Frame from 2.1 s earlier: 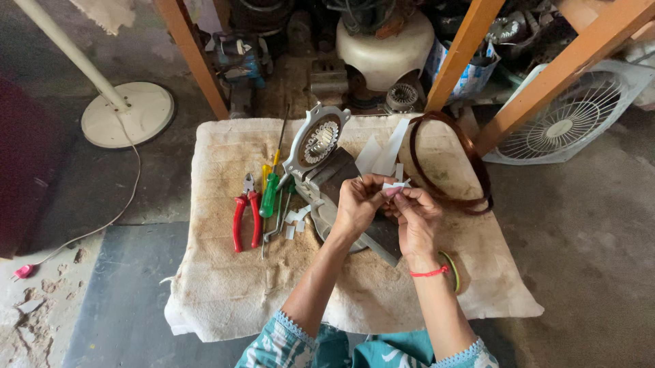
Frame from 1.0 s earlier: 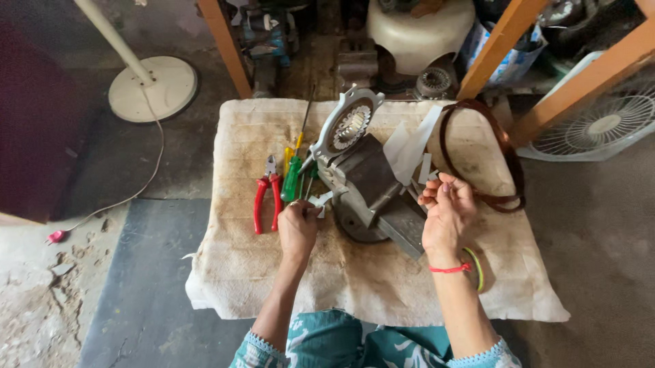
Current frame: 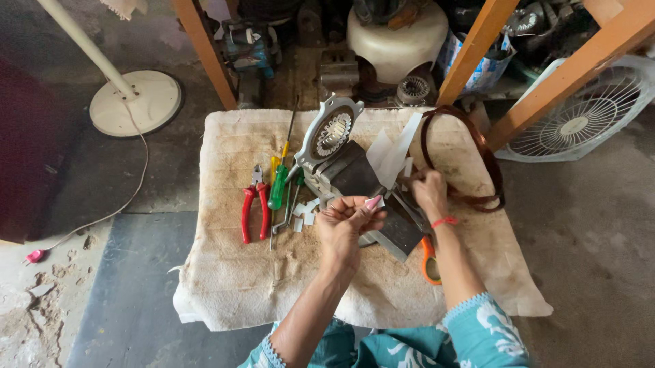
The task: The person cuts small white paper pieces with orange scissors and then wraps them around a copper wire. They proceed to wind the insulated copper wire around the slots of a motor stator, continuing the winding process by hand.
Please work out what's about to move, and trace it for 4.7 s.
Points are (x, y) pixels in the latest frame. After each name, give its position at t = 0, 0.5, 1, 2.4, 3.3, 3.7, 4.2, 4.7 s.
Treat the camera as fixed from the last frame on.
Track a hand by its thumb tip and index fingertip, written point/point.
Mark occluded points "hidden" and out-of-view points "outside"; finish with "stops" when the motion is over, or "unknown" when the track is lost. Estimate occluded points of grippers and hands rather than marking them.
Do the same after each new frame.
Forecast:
orange-handled scissors: (426, 245) (426, 245) (426, 245) (426, 245) (422, 235) (424, 232) (450, 243) (415, 223)
narrow white paper strip: (407, 168) (414, 189) (407, 189) (403, 190) (397, 179) (400, 171) (401, 166) (404, 171)
small white paper piece: (378, 202) (391, 200) (385, 198) (384, 197) (381, 186) (383, 178) stops
left hand: (371, 201)/(370, 201) (381, 202)/(379, 203) (381, 199)/(380, 199) (376, 196)/(378, 196) (381, 184)/(381, 186) (382, 177)/(380, 180) stops
right hand: (413, 176)/(412, 172) (402, 195)/(402, 193) (397, 194)/(395, 191) (392, 197)/(388, 194) (425, 253)/(435, 236) (436, 257)/(445, 244) (460, 275)/(451, 253) (434, 250)/(415, 239)

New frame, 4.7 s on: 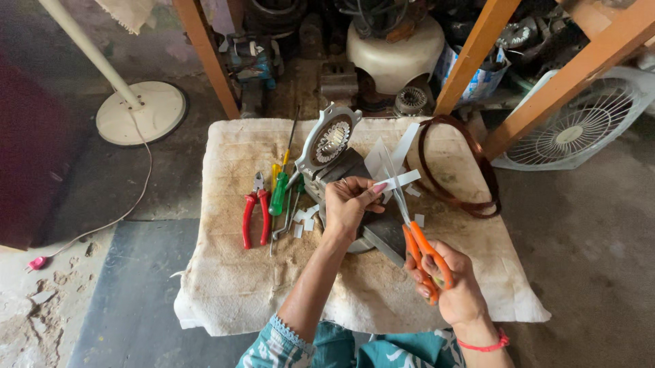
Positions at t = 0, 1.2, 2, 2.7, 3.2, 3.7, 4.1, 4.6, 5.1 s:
orange-handled scissors: (411, 230) (410, 239) (438, 235) (427, 255) stops
narrow white paper strip: (401, 180) (409, 188) (395, 204) (393, 203) (397, 204) (409, 198) (408, 210) (408, 208) (407, 203)
left hand: (381, 185)/(380, 187) (390, 192)/(387, 194) (386, 191)/(385, 197) (309, 226)/(304, 226) (306, 226)/(307, 218) (338, 214)/(334, 213) (397, 211)/(393, 205) (396, 218)/(386, 191) (394, 213)/(397, 209)
right hand: (430, 257)/(412, 247) (416, 268)/(410, 261) (446, 256)/(452, 242) (398, 212)/(406, 191) (397, 211)/(410, 200) (420, 195)/(427, 192) (418, 204)/(424, 201) (411, 207)/(418, 200) (414, 207)/(422, 197)

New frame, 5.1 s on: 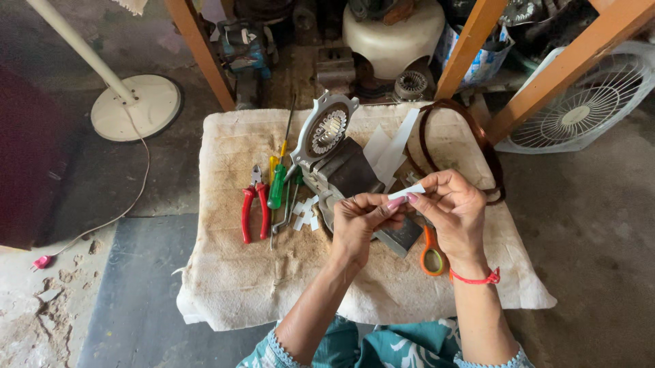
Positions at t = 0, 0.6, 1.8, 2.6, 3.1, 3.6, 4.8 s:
orange-handled scissors: (430, 245) (430, 245) (430, 245) (430, 227) (442, 213) (431, 202) (429, 195)
narrow white paper strip: (406, 192) (403, 191) (401, 190) (412, 167) (412, 160) (411, 155) (413, 160)
left hand: (393, 201)/(397, 197) (391, 197)/(392, 192) (389, 195)/(392, 195) (401, 165)/(401, 169) (397, 165)/(398, 166) (398, 164)/(398, 167) (401, 167)/(401, 172)
right hand: (414, 194)/(422, 183) (414, 192)/(419, 188) (406, 193)/(411, 174) (429, 260)/(441, 238) (454, 250)/(463, 228) (435, 249)/(432, 222) (435, 236)/(430, 225)

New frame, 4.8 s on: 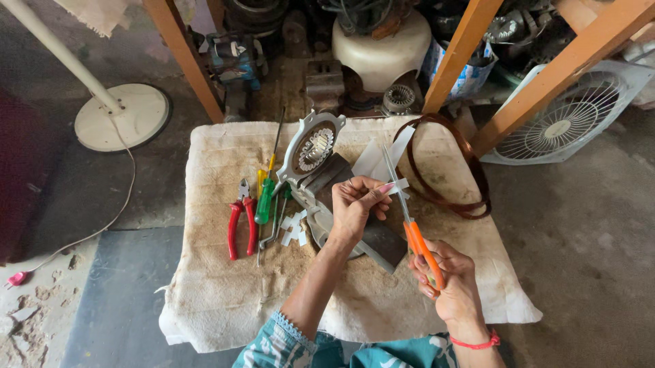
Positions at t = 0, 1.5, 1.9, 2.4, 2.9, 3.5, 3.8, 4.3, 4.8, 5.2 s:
orange-handled scissors: (410, 226) (392, 201) (399, 203) (411, 218) (408, 225) stops
long wide white paper strip: (397, 150) (397, 150) (397, 150) (397, 150) (381, 147) (365, 162) (386, 145) (389, 195) (370, 183) (354, 166)
left hand: (386, 186)/(386, 191) (293, 237)/(287, 232) (288, 234)/(286, 224) (317, 236)/(315, 228) (337, 257)/(336, 255) (335, 257)/(332, 256) (337, 255)/(334, 254) (354, 234)/(361, 236) (367, 234)/(368, 227) (354, 202)/(355, 194)
right hand: (420, 256)/(416, 244) (405, 245)/(415, 214) (413, 236)/(418, 212) (422, 238)/(427, 225) (370, 183)/(384, 178) (363, 189)/(369, 184) (394, 179)/(398, 174) (426, 170)/(419, 173) (407, 143)/(419, 119) (334, 281)/(333, 269)

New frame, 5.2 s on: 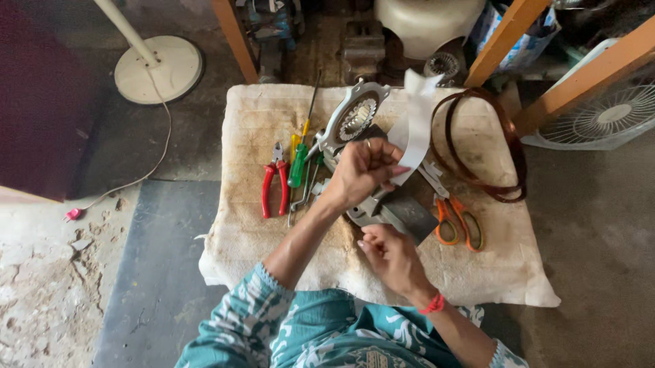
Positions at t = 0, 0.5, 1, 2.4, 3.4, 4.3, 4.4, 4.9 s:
long wide white paper strip: (417, 128) (424, 105) (420, 135) (449, 137) (436, 147) (435, 154) (431, 153) (433, 145)
left hand: (399, 167)/(400, 159) (397, 164)/(398, 156) (403, 182)/(402, 175) (434, 187)/(436, 188) (434, 183)/(432, 189) (428, 194)/(426, 191) (426, 190)/(426, 189) (430, 187)/(428, 188)
right hand: (365, 243)/(366, 231) (329, 206)/(336, 204) (389, 235)/(394, 235) (445, 197)/(444, 192) (439, 198)/(443, 190) (436, 197)/(439, 191) stops

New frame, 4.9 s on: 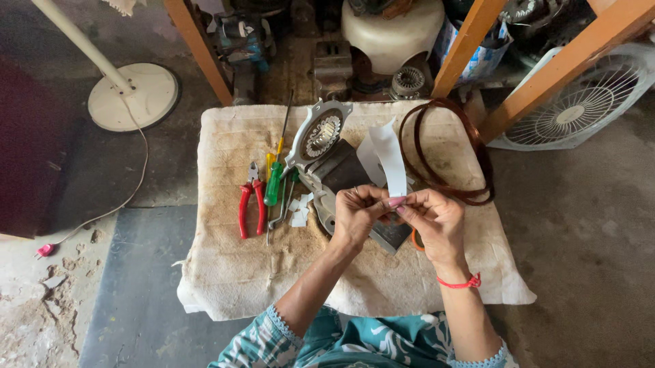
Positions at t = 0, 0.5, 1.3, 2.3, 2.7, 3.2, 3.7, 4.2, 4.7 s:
orange-handled scissors: (417, 238) (417, 238) (417, 238) (417, 238) (427, 216) (425, 224) (459, 285) stops
long wide white paper strip: (391, 160) (386, 165) (389, 163) (371, 156) (374, 148) (377, 154) (383, 157) (382, 159) (396, 159)
small white paper piece: (397, 201) (391, 203) (392, 203) (384, 203) (384, 203) (386, 202) (393, 211) (393, 221) (411, 194)
left hand: (394, 200)/(393, 201) (389, 197)/(388, 199) (390, 198)/(387, 200) (381, 198)/(379, 197) (382, 196)/(380, 195) (384, 197)/(382, 195) (390, 207)/(387, 205) (389, 198)/(386, 192) (390, 209)/(391, 184)
right hand: (400, 208)/(401, 202) (395, 208)/(397, 201) (396, 209)/(395, 199) (413, 216)/(417, 205) (424, 237)/(441, 224) (433, 240)/(444, 228) (389, 218)/(394, 209) (394, 227)/(396, 228) (414, 203)/(418, 194)

